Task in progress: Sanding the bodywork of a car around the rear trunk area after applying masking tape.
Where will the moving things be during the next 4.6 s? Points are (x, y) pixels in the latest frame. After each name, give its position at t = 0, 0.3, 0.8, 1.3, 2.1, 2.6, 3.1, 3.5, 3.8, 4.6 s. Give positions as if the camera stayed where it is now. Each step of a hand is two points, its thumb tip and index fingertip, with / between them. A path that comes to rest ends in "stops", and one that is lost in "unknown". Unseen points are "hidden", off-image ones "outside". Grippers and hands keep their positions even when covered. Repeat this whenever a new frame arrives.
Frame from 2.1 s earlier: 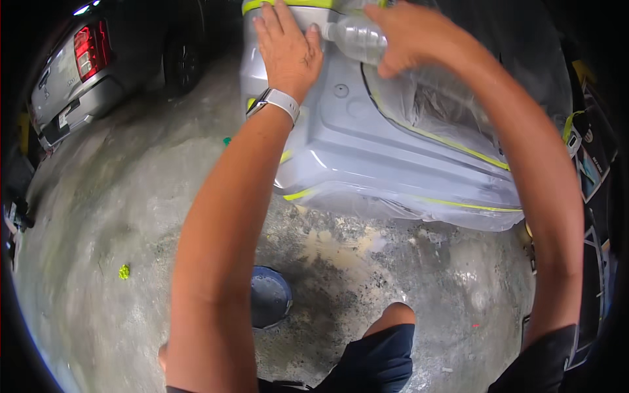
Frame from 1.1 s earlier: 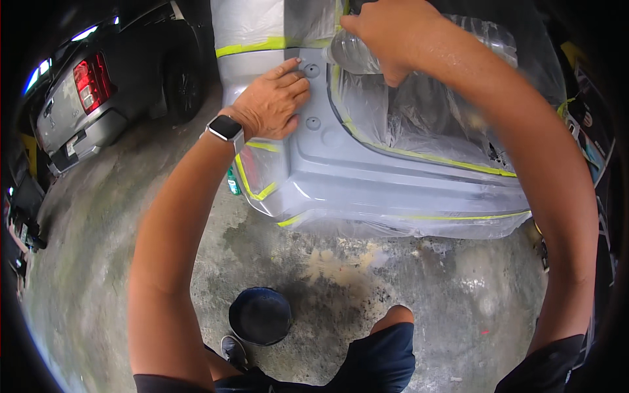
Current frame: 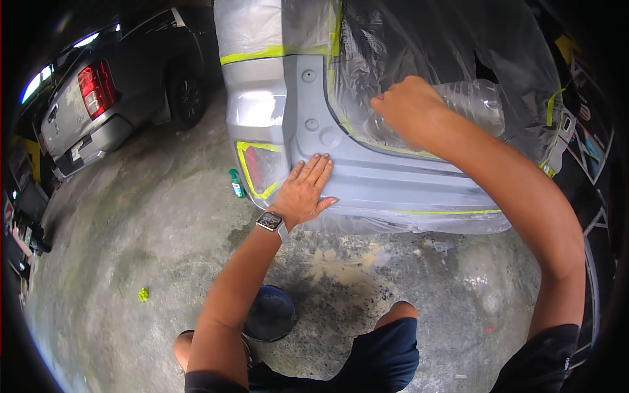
clear plastic water bottle: (444, 106) (438, 98) (404, 57) (422, 86) (431, 130) (466, 155) (527, 198) (483, 153) (460, 136) (529, 180)
left hand: (334, 195)/(328, 160) (300, 183)/(306, 150) (258, 138)/(234, 136) (319, 172)/(306, 139) (307, 214)/(285, 195) (346, 211)/(331, 181) (398, 216)/(402, 185) (360, 188)/(354, 153) (355, 180)/(335, 146) (393, 205)/(420, 174)
right hand: (407, 122)/(391, 105) (397, 120)/(378, 102) (364, 93)/(335, 72) (383, 113)/(355, 87) (397, 156)/(372, 137) (436, 180)/(409, 152) (509, 214)/(497, 179) (447, 171)/(430, 146) (426, 151)/(408, 128) (500, 186)/(490, 155)

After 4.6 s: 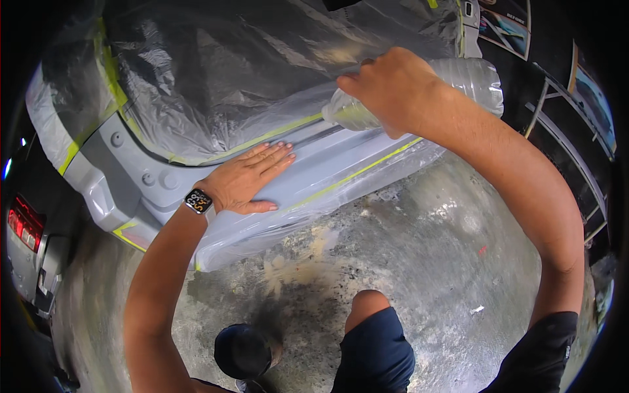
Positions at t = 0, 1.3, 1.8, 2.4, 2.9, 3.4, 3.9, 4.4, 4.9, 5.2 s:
clear plastic water bottle: (434, 86) (475, 102) (433, 114) (491, 121) (386, 118) (237, 115) (289, 247) (308, 289) (302, 285) (310, 292)
dark blue bucket: (243, 351) (243, 351) (243, 351) (243, 351) (243, 351) (243, 351) (243, 351) (248, 343) (259, 319) (283, 317)
left hand: (276, 205)/(290, 154) (372, 158)/(371, 118) (323, 182)/(336, 157) (376, 153)/(386, 129) (303, 196)/(307, 171) (203, 238)/(189, 214) (208, 338)/(198, 341) (230, 351)/(227, 344) (231, 308)/(231, 294) (203, 288)/(198, 278)
right hand: (395, 115)/(359, 85) (446, 125)/(418, 93) (386, 144)/(362, 123) (458, 138)/(438, 112) (339, 148)/(312, 137) (204, 167)/(180, 165) (320, 261)/(293, 215) (307, 293)/(308, 266) (297, 283)/(313, 260) (310, 297)/(328, 277)

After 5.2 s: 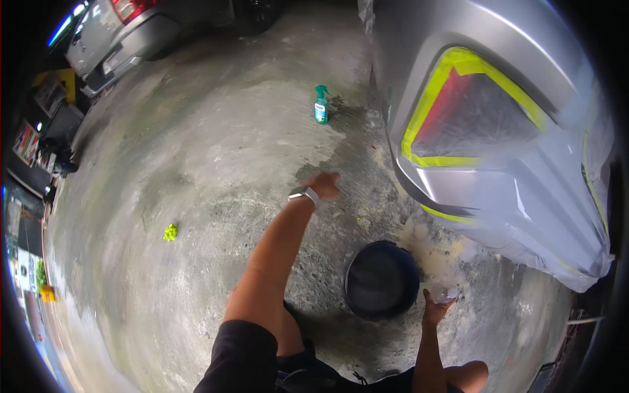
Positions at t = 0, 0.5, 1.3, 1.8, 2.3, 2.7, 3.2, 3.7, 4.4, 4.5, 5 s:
dark blue bucket: (381, 281) (386, 299) (381, 294) (378, 284) (395, 313) (466, 365) (511, 364) stops
green spray bottle: (321, 105) (321, 105) (326, 115) (313, 136) (308, 227) (375, 302) (475, 352) (474, 366) (505, 342) (505, 339) (493, 331)
dark gray sandpaper: hidden hidden hidden hidden hidden hidden hidden hidden (515, 358) (512, 365) (531, 364)
left hand: (338, 191)/(337, 174) (326, 104)/(317, 80) (322, 106)/(323, 92) (311, 128)/(314, 123) (307, 213)/(308, 210) (369, 291)/(377, 288) (472, 354)/(482, 350) (473, 368)/(482, 364) (507, 340)/(513, 337) (508, 339)/(512, 335) (498, 331)/(500, 326)
right hand: (426, 289)/(452, 285) (399, 320)/(421, 314) (397, 318)/(416, 317) (392, 311)/(409, 309) (415, 328)/(426, 318) (482, 356)/(487, 348) (508, 356)/(511, 350) (477, 355)/(475, 353) (512, 360)/(517, 356) (512, 365)/(516, 362) (531, 365)/(532, 364)

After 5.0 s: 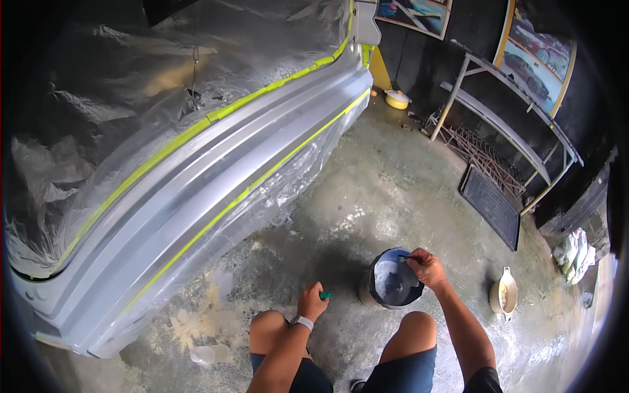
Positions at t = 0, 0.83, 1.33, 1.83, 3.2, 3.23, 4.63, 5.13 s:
green spray bottle: (324, 295) (323, 283) (259, 256) (269, 225) (285, 189) (291, 189) (300, 285) (300, 291)
dark gray sandpaper: (406, 258) hidden hidden (378, 178) (293, 131) (302, 130) (318, 115) (279, 130)
left hand: (326, 292)/(320, 289) (339, 281)/(327, 270) (290, 248)/(265, 221) (296, 218)/(273, 210) (313, 191)/(290, 186) (317, 192)/(294, 186) (310, 279)/(298, 274) (310, 290)/(296, 281)
right hand: (407, 259)/(407, 257) (390, 297)/(391, 290) (401, 272)/(401, 267) (385, 175)/(385, 171) (294, 154)/(285, 133) (305, 143)/(297, 123) (312, 139)/(302, 117) (274, 157)/(263, 136)

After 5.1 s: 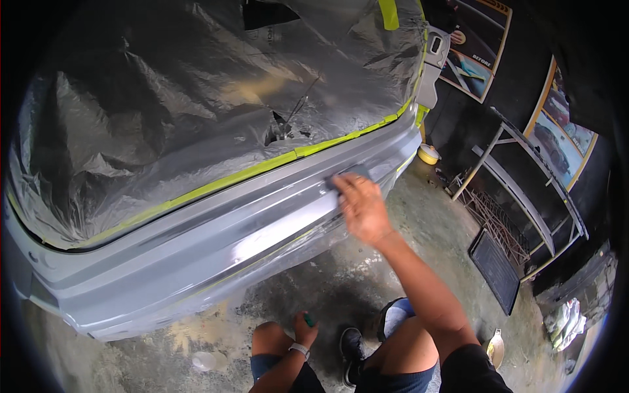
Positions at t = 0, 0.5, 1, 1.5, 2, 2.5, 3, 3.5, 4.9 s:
dark gray sandpaper: (348, 179) (277, 212) (386, 153) (323, 193) (364, 169) (362, 155) (320, 165) (367, 149) (302, 172)
left hand: (317, 320)/(305, 309) (318, 328)/(303, 311) (163, 248)/(157, 243) (200, 209)/(197, 212) (212, 207)/(207, 211) (206, 212)/(200, 217) (202, 216)/(196, 222) (209, 210)/(202, 216) (204, 213)/(198, 219)
right hand: (337, 202)/(332, 180) (271, 244)/(255, 217) (380, 161)/(374, 151) (318, 207)/(309, 195) (351, 180)/(349, 162) (354, 161)/(348, 148) (316, 185)/(307, 168) (362, 155)/(357, 145) (295, 195)/(287, 171)

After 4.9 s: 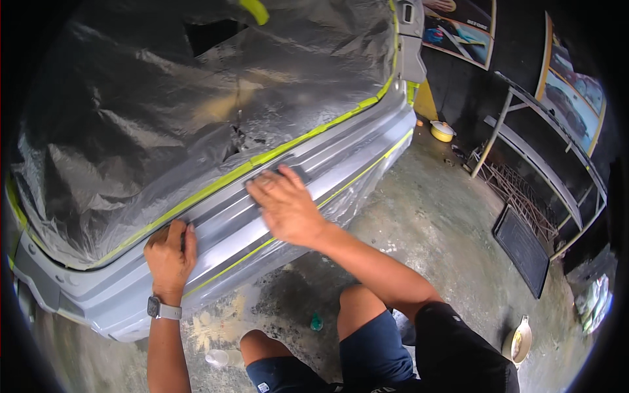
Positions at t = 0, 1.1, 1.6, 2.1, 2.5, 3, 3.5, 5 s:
dark gray sandpaper: (275, 175) (360, 128) (338, 139) (295, 162) (275, 168) (322, 148) (259, 188) (229, 199)
right hand: (272, 198)/(260, 176) (360, 137)/(353, 118) (342, 148)/(329, 130) (298, 174)/(283, 154) (268, 196)/(247, 175) (322, 164)/(309, 142) (244, 215)/(222, 194) (213, 228)/(196, 210)

